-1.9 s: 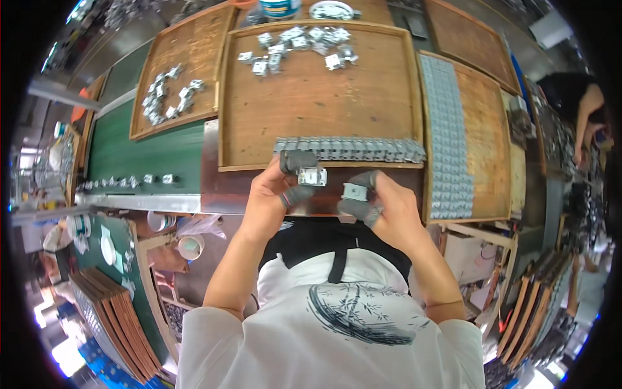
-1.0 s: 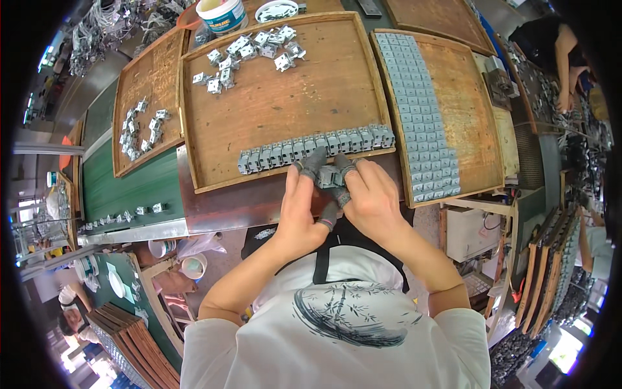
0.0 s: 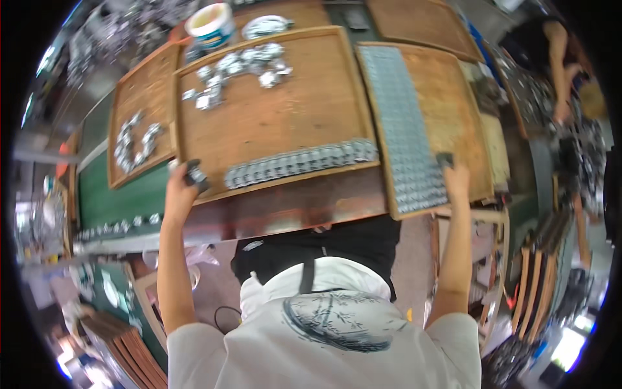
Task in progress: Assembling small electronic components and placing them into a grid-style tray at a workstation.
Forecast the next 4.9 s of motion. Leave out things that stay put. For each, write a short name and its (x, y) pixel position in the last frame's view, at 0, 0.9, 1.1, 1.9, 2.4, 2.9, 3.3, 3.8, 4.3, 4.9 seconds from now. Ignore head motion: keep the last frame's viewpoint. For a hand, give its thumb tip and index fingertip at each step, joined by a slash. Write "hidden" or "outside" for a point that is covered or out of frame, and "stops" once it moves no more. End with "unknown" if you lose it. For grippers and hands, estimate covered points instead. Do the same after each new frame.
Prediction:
small metal switch mechanism: (197, 177) (226, 182) (226, 182) (226, 182) (226, 182) (226, 182) hidden hidden hidden hidden
gray square switch cover: (196, 174) (226, 178) (226, 178) (226, 178) (226, 178) (226, 178) hidden hidden hidden hidden
small metal switch mechanism: (155, 219) (162, 217) (180, 202) (291, 201) (305, 215) (199, 177) (216, 187) stops
gray square switch cover: hidden (377, 160) (331, 171) (293, 201) (307, 216) (199, 174) (214, 183) stops
small metal switch mechanism: hidden (148, 219) (148, 219) (148, 219) (148, 219) (148, 219) (148, 219) (156, 217) (240, 205) (292, 202)
gray square switch cover: hidden hidden hidden hidden hidden hidden (451, 172) (434, 144) (286, 203) (294, 202)
left hand: (202, 186)/(198, 165) (165, 214)/(163, 214) (177, 202)/(177, 191) (302, 225)/(296, 186) (316, 232)/(307, 188) (201, 185)/(201, 163) (219, 191)/(228, 171) (156, 212)/(152, 213) (247, 215)/(241, 188) (295, 221)/(292, 184)
right hand: (444, 160)/(448, 153) (379, 161)/(380, 148) (335, 181)/(335, 165) (312, 205)/(310, 190) (304, 234)/(313, 212) (451, 172)/(459, 163) (449, 171)/(446, 164) (439, 143)/(438, 131) (297, 207)/(298, 188) (310, 208)/(313, 194)

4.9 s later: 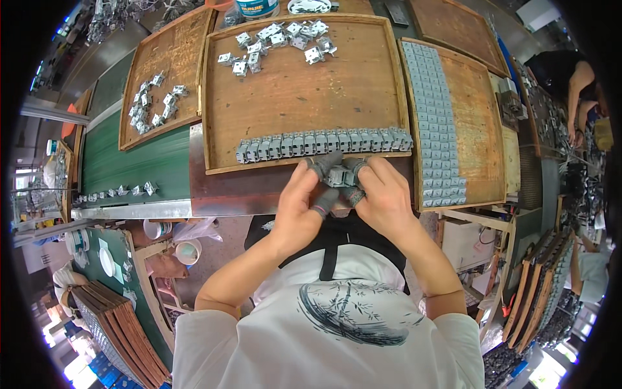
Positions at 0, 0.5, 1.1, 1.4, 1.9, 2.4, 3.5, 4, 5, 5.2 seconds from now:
small metal switch mechanism: (337, 177) (336, 193) (219, 151) (224, 153) (231, 154) (231, 154) (231, 154) (231, 154) hidden hidden
gray square switch cover: (344, 176) (341, 193) (221, 148) (225, 150) (231, 150) (231, 150) (231, 150) (231, 150) hidden hidden
small metal switch mechanism: hidden hidden hidden hidden hidden (218, 165) (311, 178) (309, 189) (218, 154) (219, 156)
gray square switch cover: hidden hidden hidden (460, 180) (480, 171) (386, 154) (316, 180) (313, 189) (219, 151) (219, 152)
left hand: (332, 198)/(336, 159) (340, 212)/(344, 169) (203, 161)/(217, 141) (216, 163)/(229, 144) (160, 183)/(150, 182) (226, 171)/(224, 153) (323, 193)/(310, 148) (315, 201)/(322, 169) (207, 164)/(215, 137) (168, 174)/(160, 168)
right hand: (350, 186)/(356, 172) (325, 211)/(334, 196) (472, 183)/(474, 182) (462, 182)/(463, 175) (481, 169)/(484, 162) (388, 155)/(388, 139) (319, 193)/(334, 171) (322, 204)/(330, 188) (469, 196)/(468, 187) (479, 190)/(482, 187)

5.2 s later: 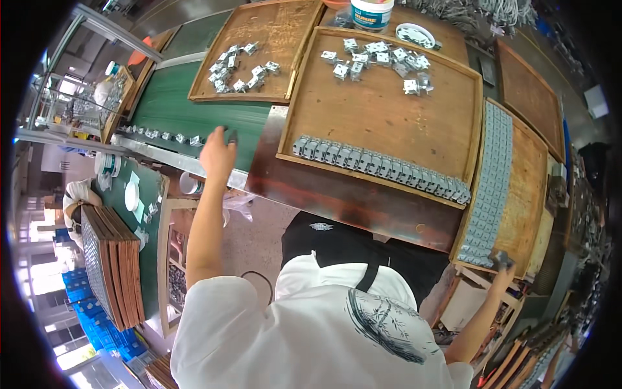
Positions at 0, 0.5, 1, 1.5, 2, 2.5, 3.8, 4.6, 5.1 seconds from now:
small metal switch mechanism: hidden (242, 144) (361, 191) (378, 195) (381, 211) (278, 132) (288, 141) stops
gray square switch cover: (500, 259) (481, 228) (383, 202) (384, 197) (385, 213) (279, 129) (290, 137) stops
small metal switch mechanism: hidden hidden hidden hidden hidden hidden hidden (412, 200) (433, 214)
gray square switch cover: hidden hidden hidden hidden hidden hidden (507, 247) (431, 219) (435, 218)
left hand: (231, 141)/(225, 132) (240, 144)/(241, 134) (357, 203)/(364, 178) (373, 223)/(378, 173) (378, 233)/(388, 188) (272, 145)/(278, 123) (210, 136)/(200, 135) (389, 210)/(401, 188) (409, 233)/(426, 193)
right hand: (504, 259)/(508, 257) (480, 227)/(484, 215) (380, 215)/(396, 197) (391, 208)/(397, 200) (369, 225)/(377, 212) (452, 221)/(450, 213) (508, 247)/(511, 238) (416, 229)/(431, 215) (422, 229)/(434, 223)

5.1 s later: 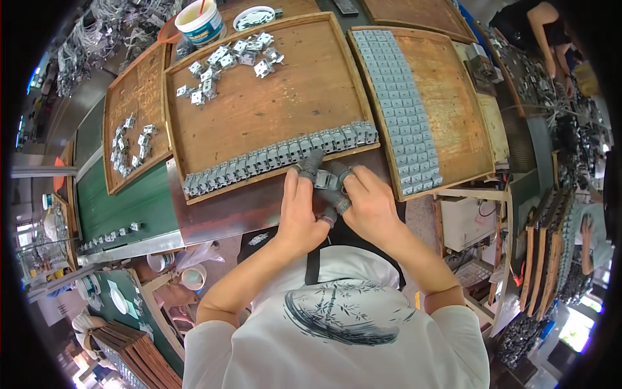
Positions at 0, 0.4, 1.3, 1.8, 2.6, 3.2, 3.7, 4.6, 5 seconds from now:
small metal switch mechanism: (325, 180) (355, 188) (359, 107) (359, 108) (359, 108) (359, 108) (359, 108) (359, 108) hidden
gray square switch cover: (331, 181) (359, 189) (360, 105) (357, 106) (357, 106) (357, 106) (357, 106) (357, 106) hidden
small metal switch mechanism: (262, 69) (262, 69) (262, 69) (262, 69) (273, 92) (289, 124) (314, 123) (341, 113) (353, 112)
gray square switch cover: hidden hidden hidden (396, 47) (392, 58) (339, 122) (330, 129) (341, 118) (353, 117)
left hand: (329, 204)/(319, 159) (353, 207)/(357, 162) (361, 122)/(356, 111) (336, 114)/(332, 90) (281, 100)/(277, 92) (303, 143)/(299, 121) (304, 154)/(316, 122) (339, 135)/(341, 102) (348, 128)/(349, 113)
right hand: (338, 193)/(345, 182) (341, 206)/(353, 193) (436, 148)/(434, 149) (391, 44)/(398, 47) (396, 55)/(391, 48) (336, 133)/(342, 118) (345, 139)/(345, 127) (362, 115)/(371, 115) (405, 67)/(402, 65)

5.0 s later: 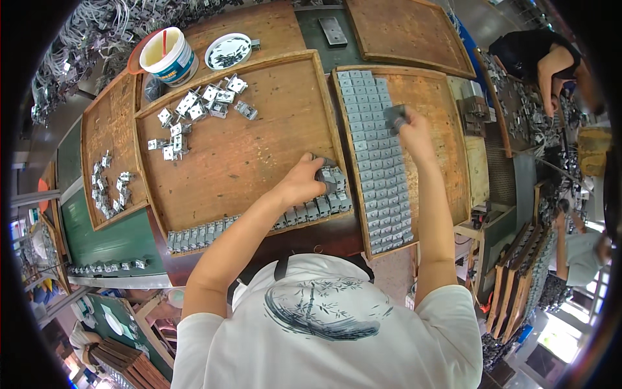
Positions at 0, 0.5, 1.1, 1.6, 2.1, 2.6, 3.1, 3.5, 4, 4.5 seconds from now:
small metal switch mechanism: hidden hidden hidden hidden hidden (183, 232) (267, 238) (290, 212) (307, 217) (311, 180)
gray square switch cover: hidden hidden hidden hidden (397, 79) (293, 192) (287, 233) (298, 212) (312, 216) (310, 175)
left hand: (322, 187)/(325, 167) (313, 183)/(320, 169) (317, 182)/(321, 161) (272, 195)/(271, 164) (153, 258)/(147, 261) (204, 224)/(189, 203) (281, 232)/(279, 206) (292, 225)/(295, 193) (318, 233)/(309, 194) (306, 190)/(310, 166)
right hand: (390, 118)/(387, 114) (356, 182)/(349, 172) (355, 162)/(352, 150) (382, 82)/(384, 80) (401, 77)/(399, 69) (306, 187)/(305, 165) (305, 224)/(308, 209) (317, 208)/(317, 199) (303, 232)/(311, 216) (394, 91)/(397, 90)

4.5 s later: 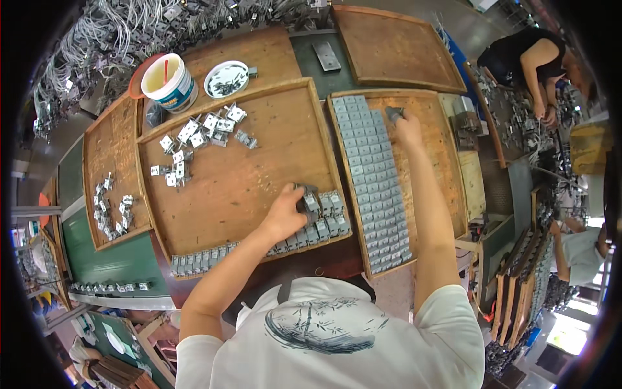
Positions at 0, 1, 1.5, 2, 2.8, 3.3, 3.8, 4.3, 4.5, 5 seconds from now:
small metal switch mechanism: (246, 139) (269, 169) (282, 237) (306, 227) (313, 219) (305, 206) (307, 210) (307, 210) hidden hidden
gray square switch cover: (394, 115) (365, 168) (306, 236) (317, 229) (318, 217) (304, 203) (306, 206) (306, 206) hidden hidden
small metal switch mechanism: hidden hidden hidden hidden hidden hidden (156, 290) (157, 269) (199, 262) (273, 239)
gray square switch cover: hidden hidden hidden hidden hidden (383, 116) (416, 110) (353, 171) (291, 228) (287, 230)
left hand: (308, 214)/(311, 191) (269, 177)/(264, 162) (287, 245)/(284, 219) (302, 240)/(307, 214) (314, 235)/(312, 200) (306, 218)/(307, 198) (185, 237)/(174, 227) (162, 269)/(157, 255) (212, 257)/(201, 237) (279, 250)/(275, 220)
right hand: (390, 113)/(392, 111) (359, 169)/(359, 161) (316, 239)/(319, 225) (334, 235)/(333, 226) (321, 220)/(323, 206) (382, 114)/(386, 118) (415, 109)/(414, 103) (350, 176)/(349, 157) (290, 241)/(288, 221) (306, 236)/(298, 228)

